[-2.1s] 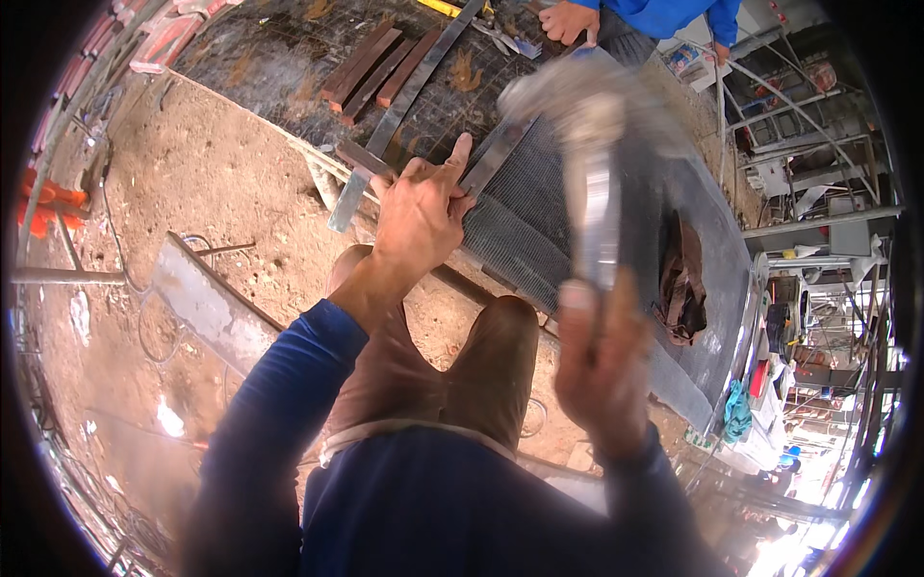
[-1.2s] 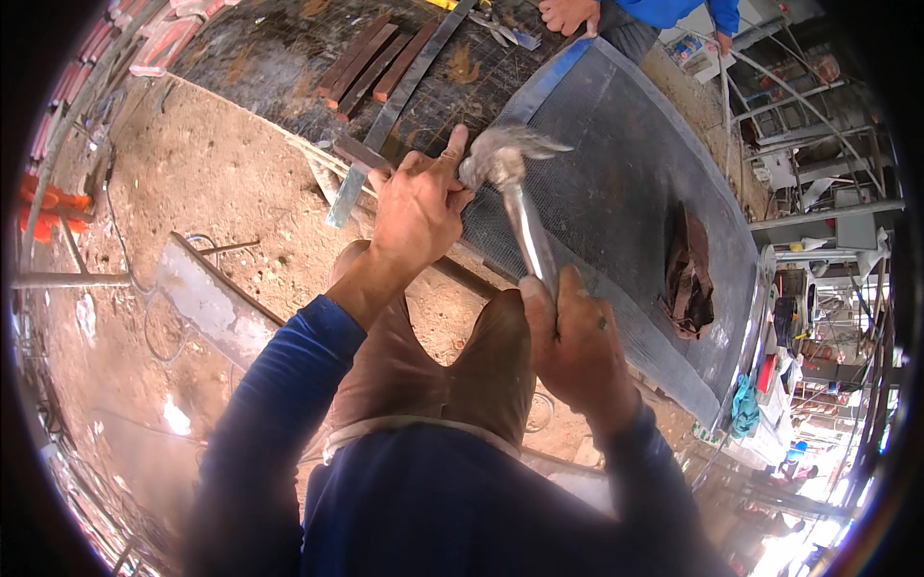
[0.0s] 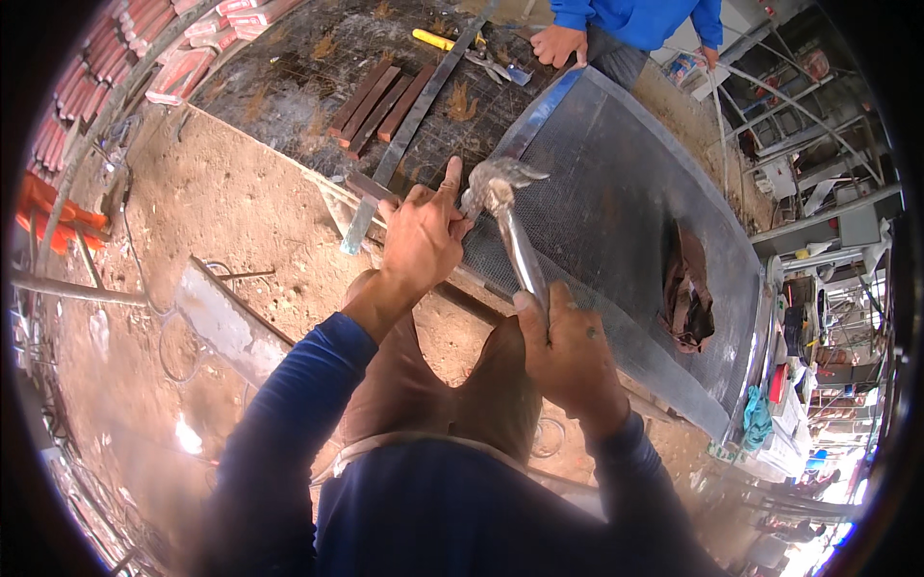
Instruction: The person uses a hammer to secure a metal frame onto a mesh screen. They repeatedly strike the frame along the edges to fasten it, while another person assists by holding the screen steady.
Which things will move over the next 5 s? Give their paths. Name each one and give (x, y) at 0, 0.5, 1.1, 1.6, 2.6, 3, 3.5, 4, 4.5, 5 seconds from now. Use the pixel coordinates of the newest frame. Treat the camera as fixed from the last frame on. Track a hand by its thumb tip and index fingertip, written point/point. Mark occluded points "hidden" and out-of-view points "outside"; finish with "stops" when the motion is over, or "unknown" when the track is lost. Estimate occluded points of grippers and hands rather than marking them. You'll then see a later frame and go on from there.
steel claw hammer: (515, 238) (491, 254) (521, 146) (487, 146) (490, 150) (492, 150) (489, 149) (488, 149) (546, 180) (521, 242)
left hand: (461, 223)/(453, 161) (465, 229)/(456, 175) (467, 224)/(457, 179) (435, 222)/(465, 188) (402, 194)/(420, 185) (438, 209)/(451, 200) (451, 213)/(453, 201) (455, 222)/(458, 200) (456, 225)/(455, 184) (462, 225)/(459, 185)
right hand: (522, 300)/(544, 315) (503, 311)/(527, 322) (495, 209)/(524, 196) (470, 201)/(508, 180) (464, 200)/(501, 190) (470, 200)/(504, 189) (476, 203)/(496, 193) (473, 202)/(498, 193) (523, 221)/(533, 236) (523, 289)/(542, 298)

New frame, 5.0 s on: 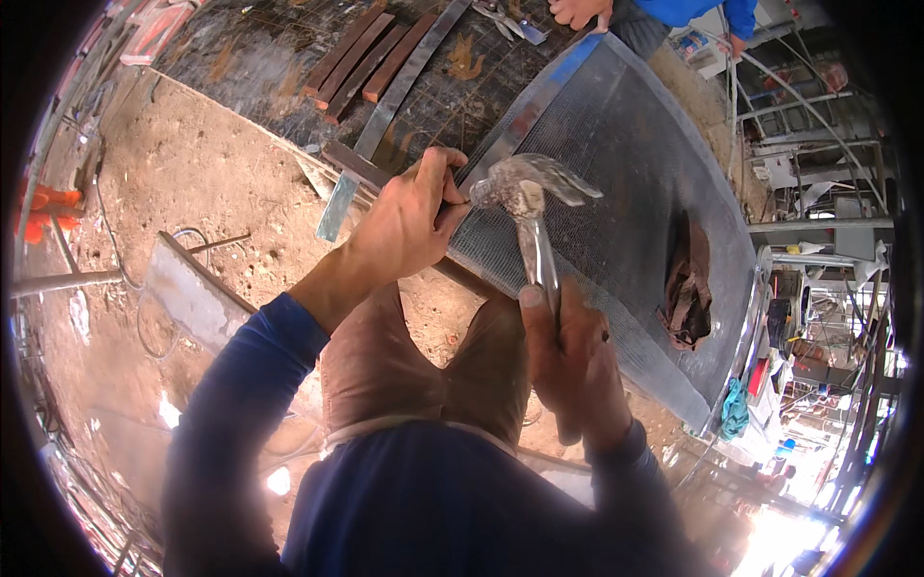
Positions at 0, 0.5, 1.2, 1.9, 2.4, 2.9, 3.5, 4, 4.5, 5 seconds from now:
steel claw hammer: (534, 245) (627, 220) (562, 234) (538, 242) (608, 214) (730, 224) (560, 237) (688, 199) (828, 267) (608, 232)
right hand: (534, 304)/(553, 312) (578, 297)/(586, 289) (546, 299)/(566, 291) (525, 296)/(557, 306) (569, 289)/(579, 302) (649, 289)/(620, 308) (555, 309)/(569, 287) (606, 298)/(614, 276) (666, 315)/(659, 299) (574, 305)/(590, 288)

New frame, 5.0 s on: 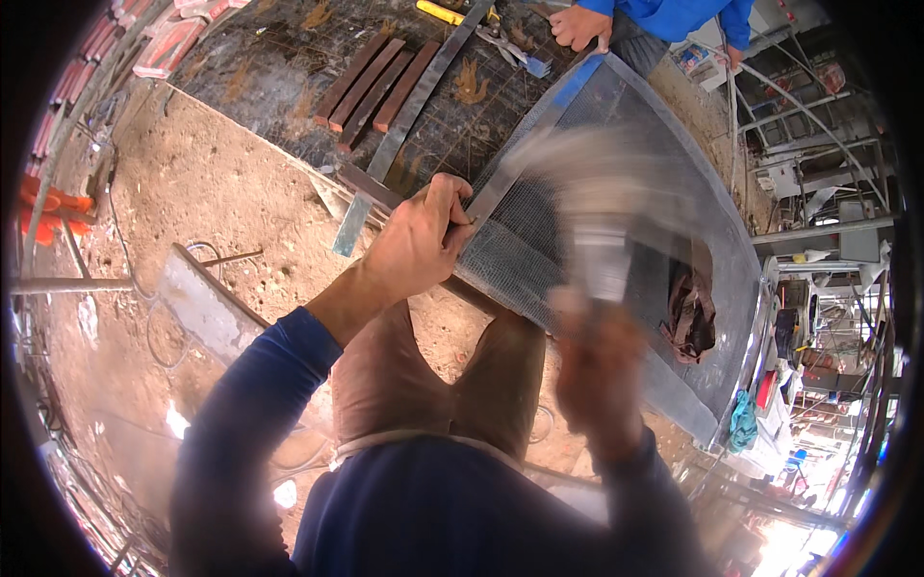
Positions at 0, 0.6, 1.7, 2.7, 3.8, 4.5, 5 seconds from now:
steel claw hammer: (599, 248) (607, 286) (549, 269) (625, 275) (669, 290) (633, 256) (627, 309)
left hand: (462, 229)/(460, 192) (465, 239)/(465, 178) (461, 248)/(475, 197) (445, 245)/(464, 211) (449, 248)/(469, 210) (441, 249)/(465, 213) (451, 257)/(475, 184)
right hand: (566, 321)/(584, 304) (584, 318)/(569, 344) (532, 318)/(550, 344) (541, 331)/(560, 307) (567, 330)/(583, 319) (557, 312)/(568, 311) (594, 353)/(594, 351)

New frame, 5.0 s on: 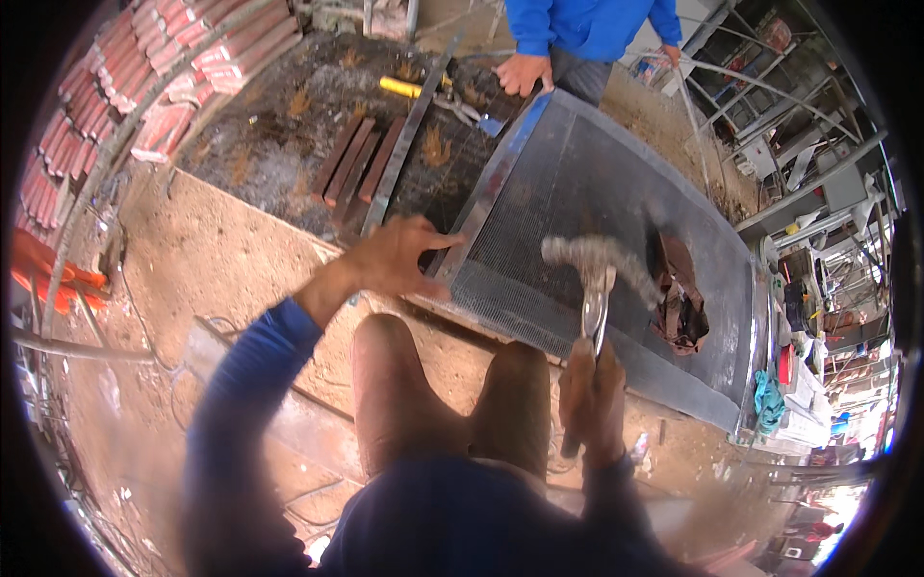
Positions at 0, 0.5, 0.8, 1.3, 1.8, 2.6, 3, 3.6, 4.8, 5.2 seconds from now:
steel claw hammer: (595, 310) (609, 405) (621, 409) (620, 352) (550, 246) (526, 513) (537, 565) (593, 526) (549, 263) (548, 216)
left hand: (441, 297)/(453, 234) (400, 275)/(447, 222) (402, 281)/(444, 229) (414, 306)/(448, 269) (332, 140)/(334, 124) (677, 271)/(678, 272) (653, 304)/(650, 300) (659, 309)/(654, 302) (496, 147)/(498, 146) (507, 156)/(515, 147)
right hand: (572, 352)/(575, 353) (594, 424)/(581, 433) (609, 425)/(592, 436) (600, 375)/(587, 391) (531, 271)/(543, 279) (520, 512)/(516, 527) (524, 560)/outside (575, 524)/(575, 541) (542, 236)/(537, 250) (549, 193)/(528, 209)

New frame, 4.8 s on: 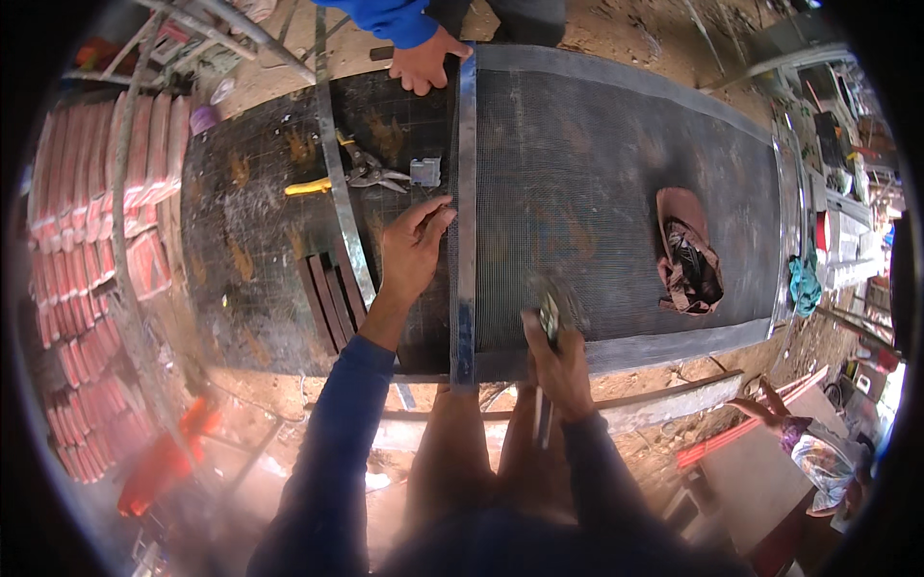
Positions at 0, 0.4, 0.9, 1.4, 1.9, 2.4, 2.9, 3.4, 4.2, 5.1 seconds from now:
steel claw hammer: (549, 339) (535, 288) (534, 287) (536, 245) (543, 233) (519, 159) (512, 149) (504, 148) (506, 151) (508, 171)
left hand: (450, 214)/(449, 202) (466, 207)/(469, 194) (468, 210)/(476, 194) (464, 217)/(471, 208) (459, 219)/(465, 210) (459, 217)/(460, 209) stops
right hand: (534, 322)/(536, 311) (528, 264)/(514, 267) (529, 266)/(516, 276) (532, 219)/(514, 230) (542, 211)/(523, 221) (527, 122)/(505, 140) (517, 107)/(499, 129) (513, 105)/(499, 126) (514, 111)/(501, 133) (508, 136)/(498, 160)

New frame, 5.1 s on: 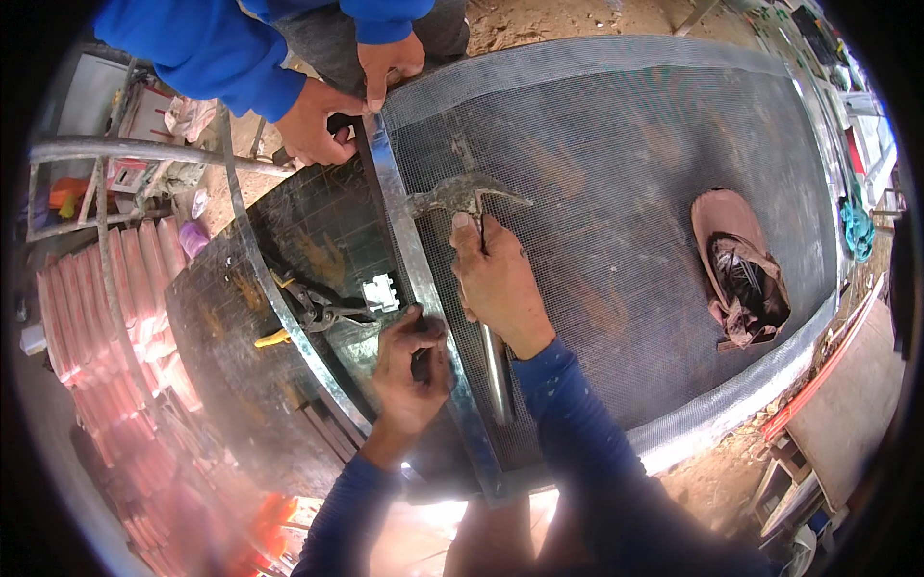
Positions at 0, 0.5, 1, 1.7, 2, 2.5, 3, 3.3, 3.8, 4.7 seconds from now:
steel claw hammer: (478, 260) (494, 273) (536, 308) (508, 335) (530, 346) (590, 382) (563, 410) (536, 388) (514, 407) (530, 397)
left hand: (437, 340)/(432, 335) (435, 340)/(428, 334) (431, 340)/(425, 329) (444, 333)/(419, 310) stops
right hand: (461, 215)/(462, 245) (482, 237)/(480, 264) (520, 279)/(513, 305) (463, 335)/(490, 312) (484, 343)/(510, 335) (556, 373)/(573, 368) (536, 427)/(542, 407) (508, 410)/(523, 383) (481, 413)/(500, 392) (500, 401)/(524, 397)

